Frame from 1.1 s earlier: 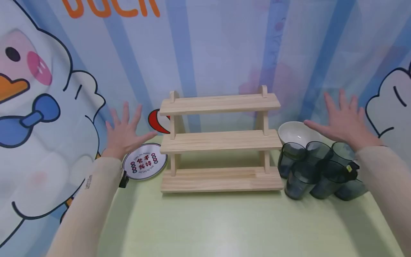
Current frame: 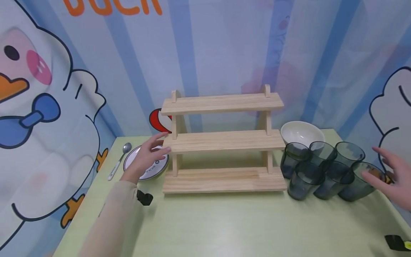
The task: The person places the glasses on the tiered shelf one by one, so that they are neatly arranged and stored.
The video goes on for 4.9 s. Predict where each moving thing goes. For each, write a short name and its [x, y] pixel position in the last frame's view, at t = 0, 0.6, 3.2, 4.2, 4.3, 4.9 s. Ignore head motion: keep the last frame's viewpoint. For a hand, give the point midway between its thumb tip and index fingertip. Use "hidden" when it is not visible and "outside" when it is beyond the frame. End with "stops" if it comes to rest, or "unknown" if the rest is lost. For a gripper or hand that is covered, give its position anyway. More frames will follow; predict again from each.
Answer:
smoky blue glass tumbler: [361, 182] [361, 181] [361, 139] [269, 108] [263, 105] [228, 92]
right hand: [354, 155] [354, 171] [352, 126] [263, 102] [257, 99] [224, 86]

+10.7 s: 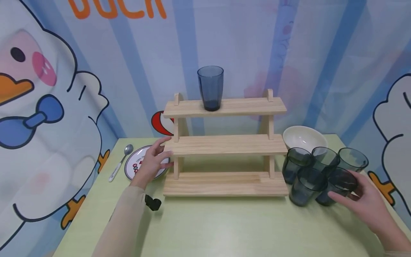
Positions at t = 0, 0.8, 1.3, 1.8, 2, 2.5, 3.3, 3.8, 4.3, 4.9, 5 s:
smoky blue glass tumbler: [335, 187] [332, 186] [331, 190] [359, 185] [367, 179] [357, 162] [295, 121] [268, 101] [251, 90] [245, 88] [245, 88]
right hand: [324, 176] [325, 176] [329, 177] [356, 170] [360, 162] [339, 138] [286, 107] [261, 92] [247, 81] [242, 77] [242, 77]

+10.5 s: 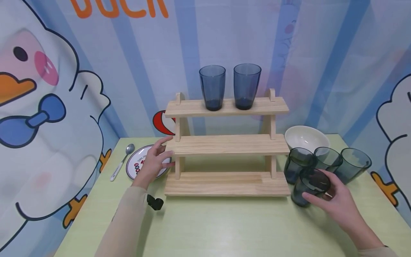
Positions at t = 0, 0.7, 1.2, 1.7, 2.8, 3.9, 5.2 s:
smoky blue glass tumbler: [310, 187] [314, 192] [313, 183] [293, 168] [232, 132] [216, 129] [216, 129]
right hand: [301, 176] [304, 180] [303, 173] [285, 157] [228, 123] [213, 120] [228, 128]

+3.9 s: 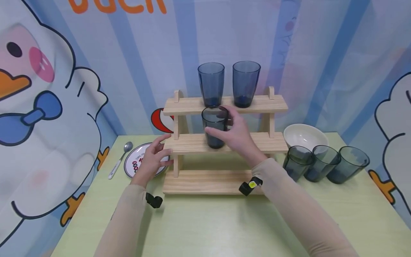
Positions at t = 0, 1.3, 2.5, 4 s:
right hand: [212, 118] [227, 126] [287, 138] [340, 153]

